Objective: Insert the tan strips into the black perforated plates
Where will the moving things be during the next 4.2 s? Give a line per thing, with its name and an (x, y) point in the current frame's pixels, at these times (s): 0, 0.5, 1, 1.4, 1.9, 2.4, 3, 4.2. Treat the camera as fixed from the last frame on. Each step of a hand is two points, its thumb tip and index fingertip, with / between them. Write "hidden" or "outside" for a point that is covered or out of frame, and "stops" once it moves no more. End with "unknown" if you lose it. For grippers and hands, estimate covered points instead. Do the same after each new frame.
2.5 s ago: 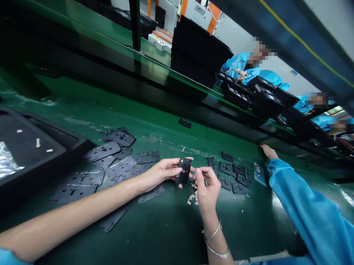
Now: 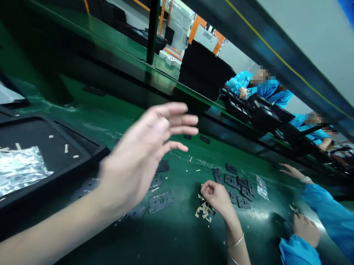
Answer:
black perforated plate: (188, 137) (188, 137) (188, 137) (188, 137) (188, 137) (204, 139) (208, 142) (208, 142)
left hand: (159, 132)/(168, 126) (195, 180)/(188, 188) (193, 178)/(193, 184) (191, 184)/(189, 188) (190, 183)/(187, 187) (189, 177)/(188, 182) (191, 180)/(193, 184) (190, 184)/(188, 186)
right hand: (205, 192)/(203, 193) (192, 188)/(191, 190) (194, 182)/(192, 182) (194, 183)/(190, 184) (194, 180)/(192, 176) (201, 146)/(203, 144) (196, 184)/(191, 181) (200, 183)/(196, 183)

